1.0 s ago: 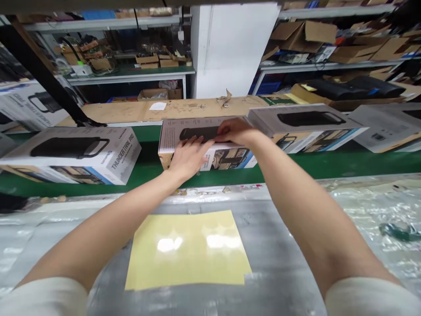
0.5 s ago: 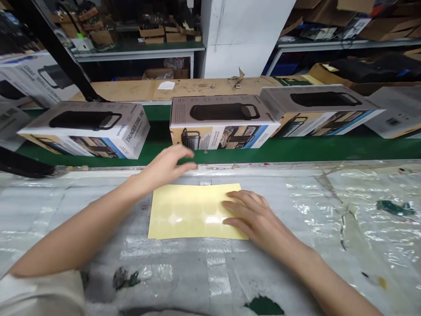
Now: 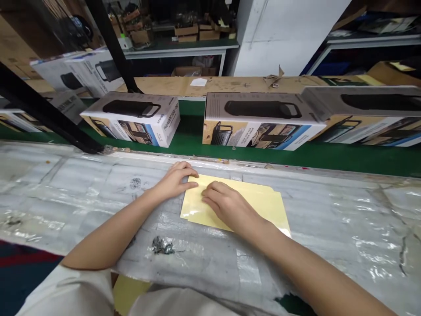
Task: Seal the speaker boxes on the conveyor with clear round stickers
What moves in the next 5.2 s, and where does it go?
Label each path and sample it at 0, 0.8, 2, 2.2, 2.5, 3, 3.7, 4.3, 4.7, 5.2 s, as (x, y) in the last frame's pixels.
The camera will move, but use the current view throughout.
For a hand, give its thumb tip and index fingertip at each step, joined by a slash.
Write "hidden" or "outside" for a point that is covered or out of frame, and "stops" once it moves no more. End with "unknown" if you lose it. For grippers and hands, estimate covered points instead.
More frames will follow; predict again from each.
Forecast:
yellow sticker sheets: (234, 206) (234, 210) (223, 188) (223, 188) (223, 188) (223, 188) (236, 213) (236, 213) (236, 213) (232, 214)
white printed speaker box: (260, 121) (260, 121) (247, 119) (245, 117) (242, 116) (234, 117) (221, 115) stops
left hand: (199, 184)/(199, 178) (198, 185)/(199, 180) (203, 107)/(201, 99) (198, 110)/(198, 100) (196, 109)/(197, 100) unknown
right hand: (206, 197)/(203, 202) (199, 193)/(194, 198) (193, 95)/(197, 86) (189, 97)/(188, 89) (190, 99)/(187, 92) (198, 102)/(186, 97) (217, 218)/(211, 217) (220, 202)/(213, 204) (221, 203)/(214, 203) (243, 191)/(250, 199)

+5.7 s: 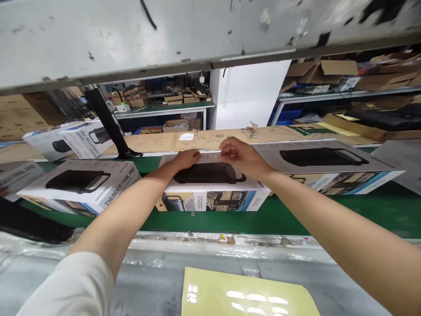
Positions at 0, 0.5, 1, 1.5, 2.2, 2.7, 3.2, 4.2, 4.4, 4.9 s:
yellow sticker sheets: (249, 297) (249, 297) (249, 297) outside outside outside outside stops
white printed speaker box: (212, 183) (208, 186) (202, 185) (196, 194) (187, 205) (187, 205) (185, 196) (162, 185) (160, 185) (158, 187)
clear round sticker: (217, 155) (197, 151) hidden hidden hidden hidden hidden hidden hidden hidden
left hand: (200, 154)/(200, 155) (191, 156)/(196, 156) (195, 156)/(197, 153) (201, 194)/(207, 186) outside/(202, 274) outside/(202, 280) (246, 197)/(240, 187) (212, 182)/(203, 166) (210, 182)/(201, 166) (207, 184)/(207, 163)
right hand: (216, 158)/(221, 150) (199, 154)/(200, 147) (198, 159)/(199, 149) (210, 303)/(207, 315) (212, 306)/outside (212, 313)/outside (316, 277)/(307, 261) (204, 172)/(213, 165) (200, 171)/(212, 168) (196, 174)/(209, 180)

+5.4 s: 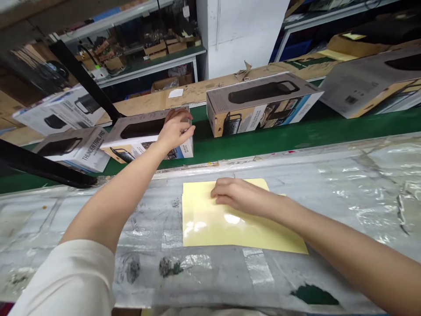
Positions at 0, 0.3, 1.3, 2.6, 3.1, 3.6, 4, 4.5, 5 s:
white printed speaker box: (148, 138) (135, 138) stops
white printed speaker box: (262, 104) (262, 104) (262, 104) (249, 100) (244, 105) (235, 112) stops
left hand: (194, 126)/(188, 137) (205, 191)/(208, 182) (208, 187)/(221, 193) (237, 117)/(240, 96) (232, 121)/(224, 106) (211, 193)/(214, 181) (211, 194)/(216, 182) (211, 193)/(216, 182) (211, 196)/(219, 184)
right hand: (217, 197)/(213, 202) (214, 196)/(209, 201) (264, 170)/(267, 169) (239, 104)/(246, 100) (247, 154)/(243, 152) (226, 194)/(222, 199) (226, 195)/(224, 201) (226, 194)/(224, 201) (230, 199)/(231, 202)

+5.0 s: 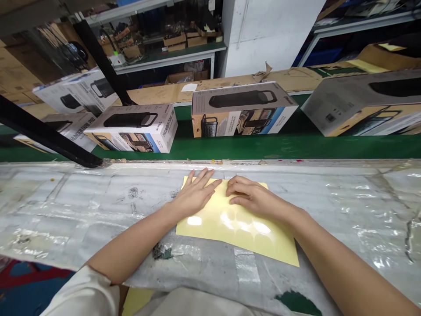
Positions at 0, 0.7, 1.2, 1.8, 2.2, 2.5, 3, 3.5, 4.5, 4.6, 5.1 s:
yellow sticker sheets: (234, 218) (227, 202) (227, 202) (227, 202) (227, 202) (227, 202) (227, 202) (227, 202) (229, 214) (229, 212) (234, 213)
white printed speaker box: (242, 110) (233, 108) (238, 118) (228, 124) (228, 123) (228, 124) (222, 125) (222, 124) (213, 126) stops
clear round sticker: hidden (239, 158) (188, 102) (179, 103) hidden hidden hidden hidden hidden hidden hidden
left hand: (211, 191)/(220, 182) (197, 106)/(184, 100) (194, 116)/(196, 110) (189, 118)/(190, 113) (186, 118)/(188, 112) (184, 117)/(185, 113) (181, 119)/(182, 116) (181, 120)/(183, 112) (210, 196)/(223, 197) (211, 199)/(224, 198) (205, 178)/(220, 177)
right hand: (229, 197)/(229, 200) (240, 150)/(242, 146) (188, 105)/(188, 97) (178, 107)/(177, 99) (179, 110)/(176, 105) (179, 112)/(175, 105) (184, 114)/(176, 119) (210, 127)/(200, 123) (228, 211)/(220, 210) (227, 212)/(218, 212) (260, 192)/(266, 202)

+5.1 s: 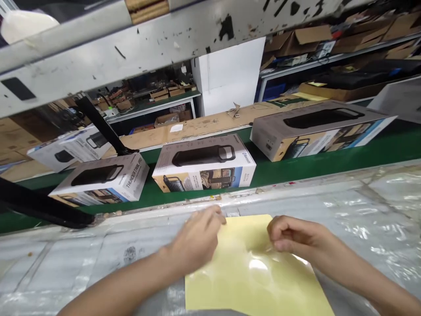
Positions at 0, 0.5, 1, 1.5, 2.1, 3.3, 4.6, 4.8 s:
yellow sticker sheets: (250, 268) (224, 223) (224, 223) (224, 223) (241, 258) (244, 260) stops
white printed speaker box: (204, 164) (205, 165) (202, 168) (199, 166) (188, 164) (188, 164) (174, 170) (172, 170)
clear round sticker: (269, 247) (196, 133) (190, 136) hidden hidden hidden hidden hidden
left hand: (209, 224)/(223, 221) (188, 142)/(192, 142) (183, 143)/(186, 139) (189, 142)/(191, 143) (196, 173)/(198, 170) (203, 234)/(206, 235) (216, 157)/(210, 150) (214, 157)/(208, 149)
right hand: (268, 236)/(279, 246) (199, 136)/(199, 130) (194, 139)/(190, 134) (197, 146)/(197, 139) (254, 261)/(242, 257) (204, 268)/(197, 265) (210, 149)/(215, 141) (207, 149)/(213, 143)

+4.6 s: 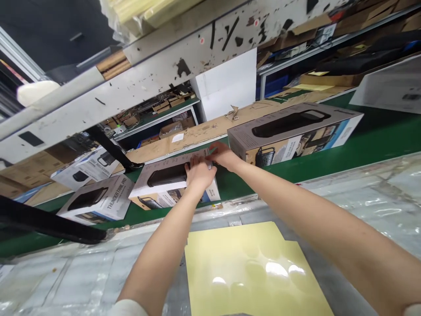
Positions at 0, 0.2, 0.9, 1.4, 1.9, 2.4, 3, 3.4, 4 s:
yellow sticker sheets: (249, 276) (249, 276) (249, 276) (249, 276) (240, 267) (249, 271) (249, 271) (248, 273) (245, 266)
white printed speaker box: (174, 182) (173, 182) (170, 182) (165, 184) (155, 189) stops
white printed speaker box: (293, 134) (293, 134) (293, 134) (293, 134) (293, 134) (293, 134) (293, 134) (293, 134) (264, 145)
left hand: (212, 167)/(206, 160) (210, 167)/(204, 159) (207, 168)/(201, 159) (205, 169)/(205, 168) (204, 196)/(196, 213) (218, 250)/(222, 250) (218, 249)/(223, 247) (229, 244)/(236, 252) (256, 159)/(260, 143)
right hand: (205, 159)/(209, 151) (203, 159)/(208, 153) (199, 161)/(207, 162) (214, 188)/(222, 188) (261, 273)/(250, 276) (226, 281)/(224, 291) (229, 290)/(223, 296) (287, 235)/(293, 239) (294, 159)/(292, 160)

